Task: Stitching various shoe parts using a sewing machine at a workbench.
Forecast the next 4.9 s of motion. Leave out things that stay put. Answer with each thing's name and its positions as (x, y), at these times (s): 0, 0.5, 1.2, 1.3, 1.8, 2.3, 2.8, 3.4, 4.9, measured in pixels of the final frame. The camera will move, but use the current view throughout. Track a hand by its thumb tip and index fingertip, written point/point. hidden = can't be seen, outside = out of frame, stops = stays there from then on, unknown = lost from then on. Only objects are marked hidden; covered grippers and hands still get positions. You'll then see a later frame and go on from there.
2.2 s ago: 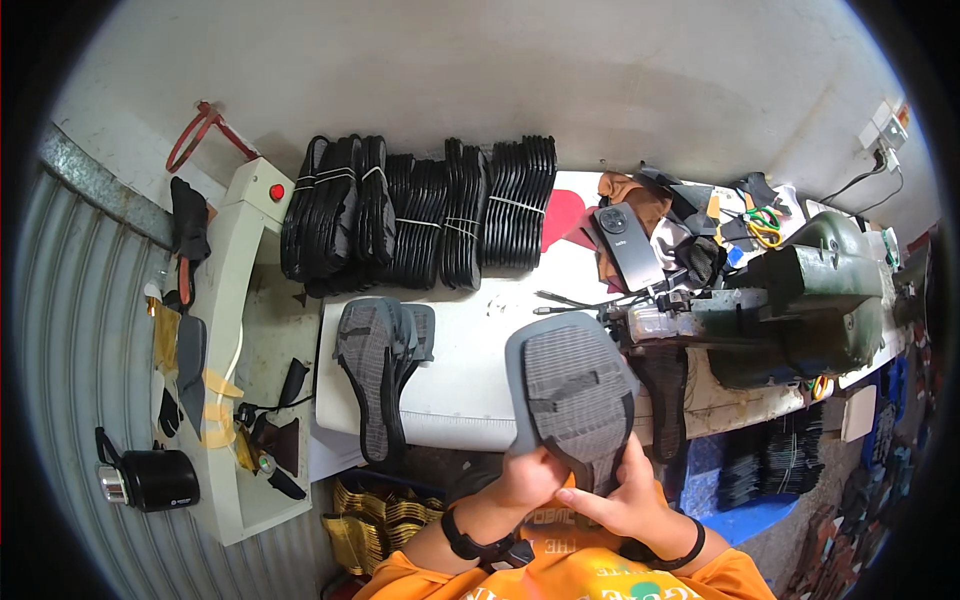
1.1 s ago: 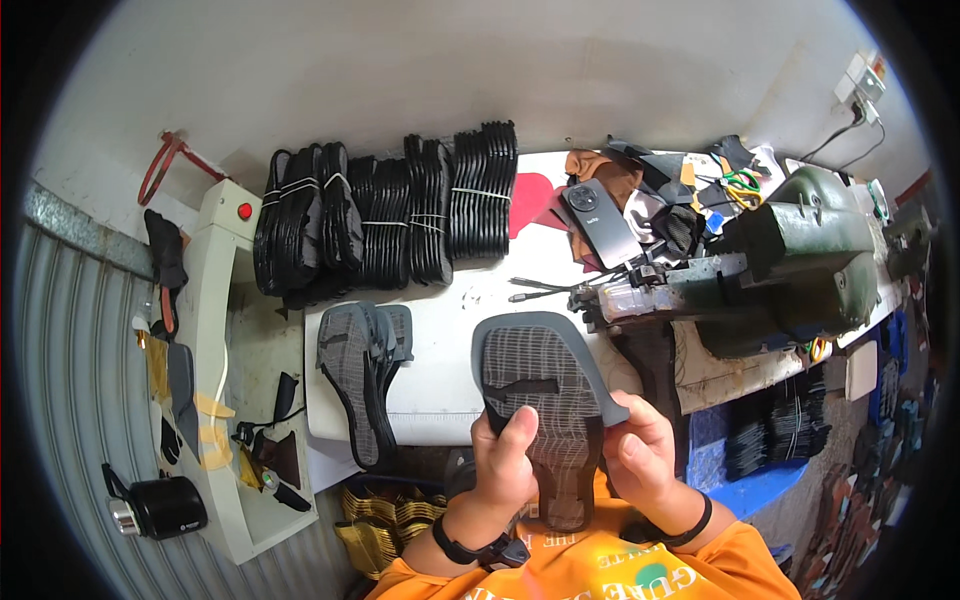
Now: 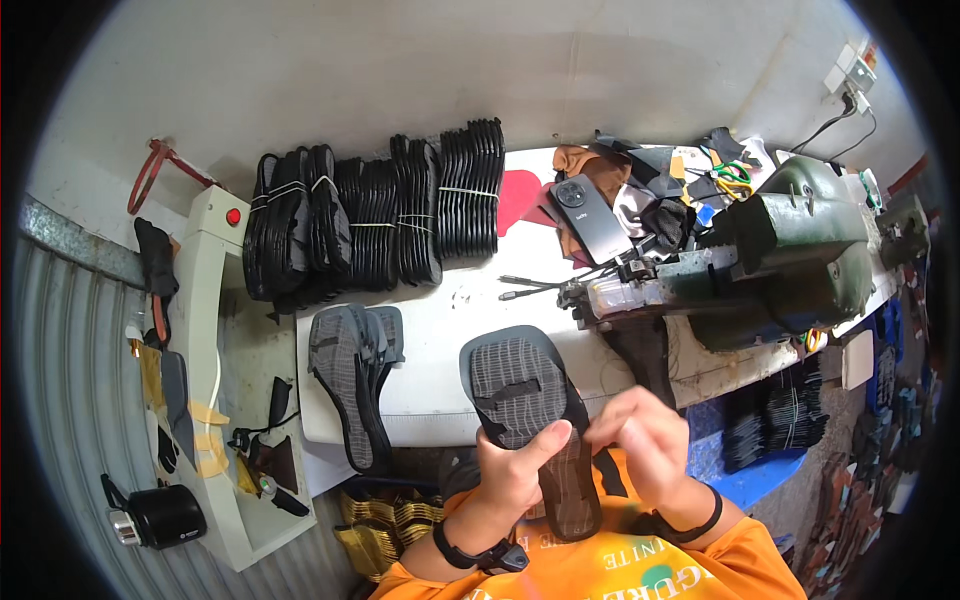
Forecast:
grey patterned insole with black edging: (540, 427) (593, 373) (562, 294) (566, 291) (550, 275) (538, 297) (550, 326) (592, 338) (586, 455)
left hand: (566, 421)/(560, 396) (578, 390)/(551, 338) (598, 327)/(624, 243) (602, 324)/(625, 239) (589, 291)/(599, 243) (574, 287)/(558, 265) (573, 298)/(539, 307) (588, 296)/(583, 332) (586, 434)/(541, 386)
right hand: (607, 429)/(592, 412) (584, 425)/(581, 397) (623, 375)/(613, 383) (625, 374)/(615, 379) (612, 342)/(615, 364) (617, 314)/(616, 348) (621, 318)/(620, 352) (623, 337)/(630, 371) (636, 527)/(564, 494)

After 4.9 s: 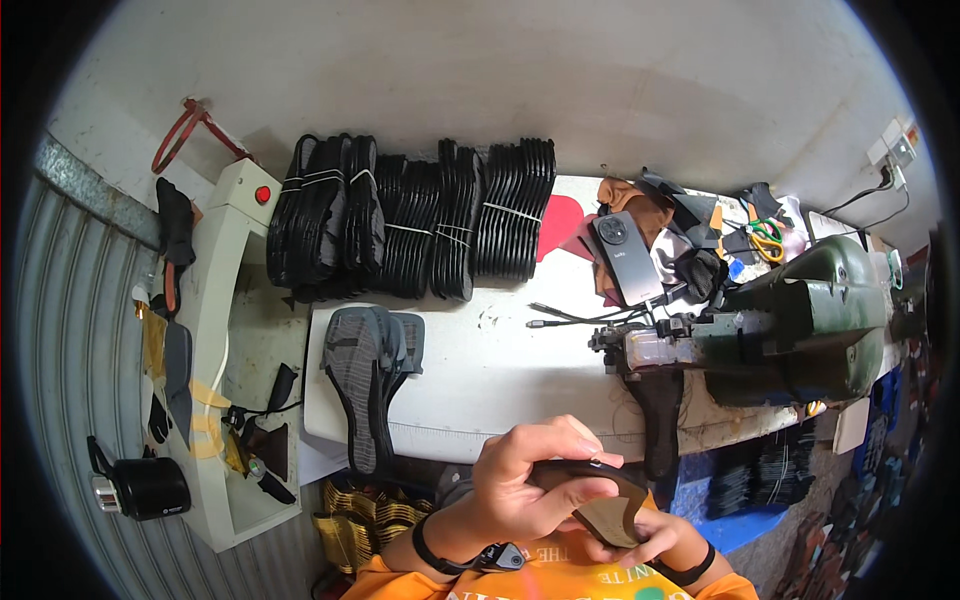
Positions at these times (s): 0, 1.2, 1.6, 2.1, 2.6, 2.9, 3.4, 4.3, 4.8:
grey patterned insole with black edging: (597, 498) (588, 484) (589, 446) (604, 503) (603, 507) stops
left hand: (611, 487)/(579, 439) (586, 441)/(565, 424) (611, 472)/(578, 366) (602, 512)/(626, 477) (598, 522)/(617, 486) (596, 525)/(612, 497) stops
right hand: (627, 566)/(563, 527) (591, 562)/(562, 523) (566, 538)/(598, 464) (651, 493)/(617, 469) (644, 493)/(621, 486) (644, 497)/(621, 493) stops

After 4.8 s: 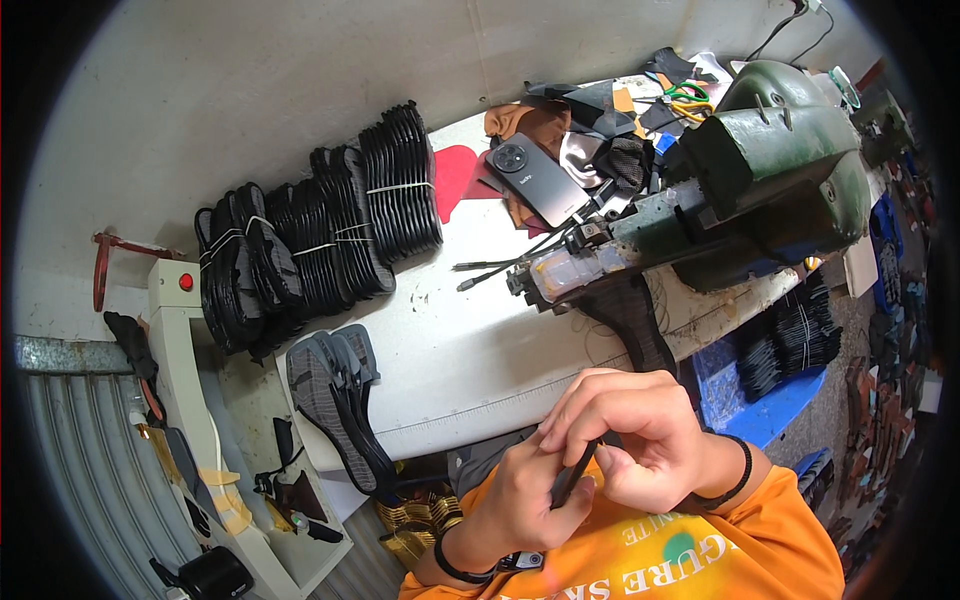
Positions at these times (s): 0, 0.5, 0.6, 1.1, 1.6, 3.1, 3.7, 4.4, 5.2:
grey patterned insole with black edging: (571, 472) (566, 475) (571, 470) (574, 474) (557, 438) (501, 244) (483, 278) (521, 386) (572, 417)
left hand: (588, 480)/(589, 450) (582, 479)/(591, 440) (583, 479)/(595, 427) (586, 480)/(588, 443) (592, 447)/(579, 388) (543, 278)/(522, 247) (527, 280)/(500, 268) (522, 404)/(494, 371) (413, 390)/(404, 354)
right hand: (608, 454)/(580, 456) (603, 458)/(567, 454) (611, 459)/(568, 442) (609, 448)/(579, 459) (590, 433)/(559, 385) (583, 325)/(575, 359) (574, 298)/(572, 345) (545, 431)/(543, 399) (618, 465)/(574, 444)

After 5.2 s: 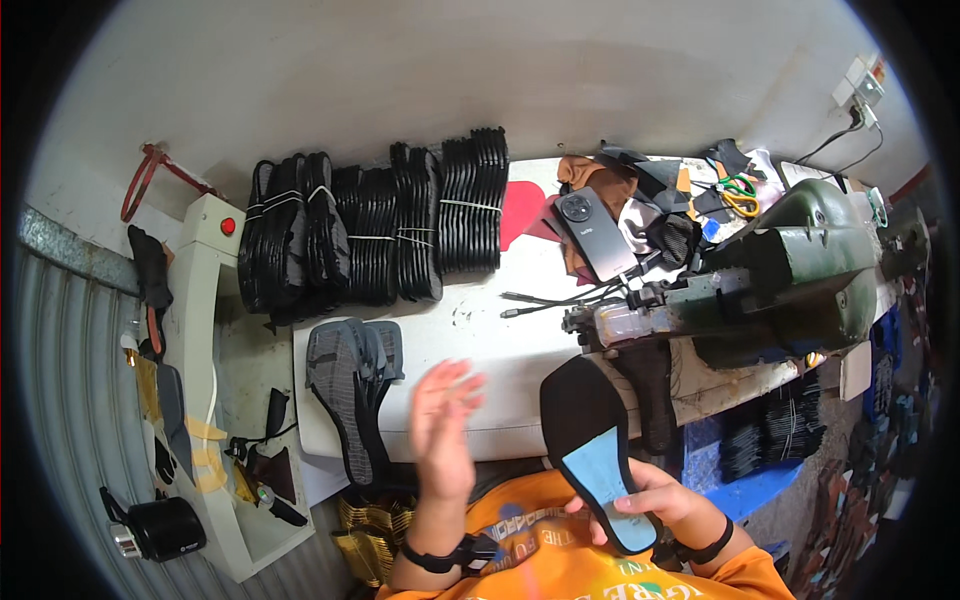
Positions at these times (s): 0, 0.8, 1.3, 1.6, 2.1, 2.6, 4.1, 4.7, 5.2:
grey patterned insole with black edging: (595, 450) (640, 397) (652, 382) (652, 382) (652, 382) (652, 382) (652, 382) hidden hidden
grey patterned insole with black edging: (338, 394) (321, 401) (551, 419) (556, 439) (543, 448) (568, 443) (522, 370) (574, 310) (571, 303)
left hand: (451, 396)/(446, 361) (359, 422)/(312, 412) (577, 472)/(572, 445) (570, 458)/(573, 421) (562, 449)/(560, 411) (579, 458)/(585, 421) (584, 391)/(578, 313) (619, 350)/(638, 271) (614, 335)/(611, 283)
right hand: (620, 503)/(581, 478) (641, 444)/(668, 387) (617, 452)/(598, 397) (595, 451)/(584, 427) (591, 450)/(601, 429) (604, 442)/(578, 429) (637, 421)/(633, 395) (639, 398)/(627, 407) (628, 387)/(620, 397)

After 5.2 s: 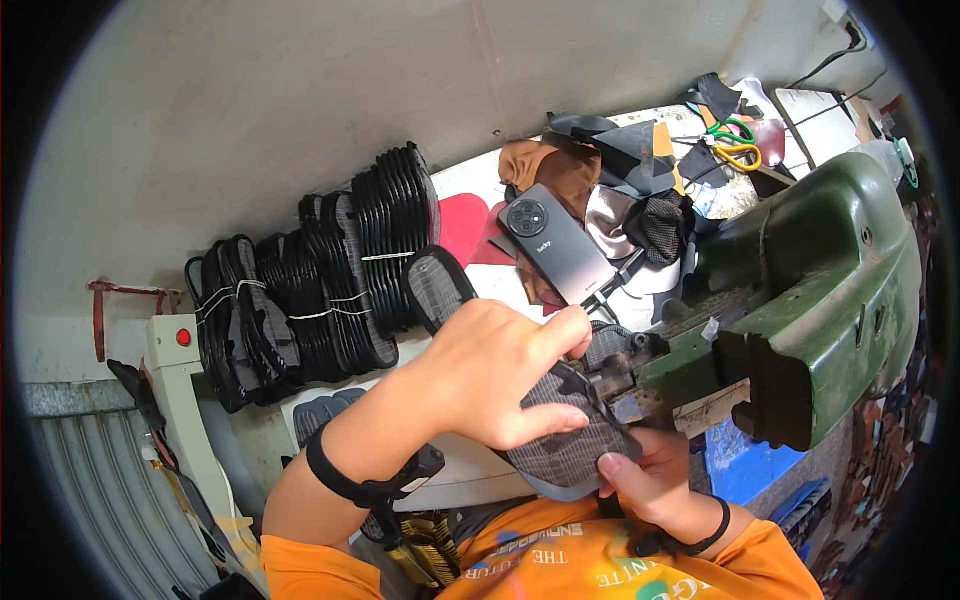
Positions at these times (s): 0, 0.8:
grey patterned insole with black edging: (518, 382) (491, 401)
left hand: (571, 420)/(564, 353) (539, 401)/(511, 367)
right hand: (600, 460)/(594, 468) (594, 412)/(595, 451)

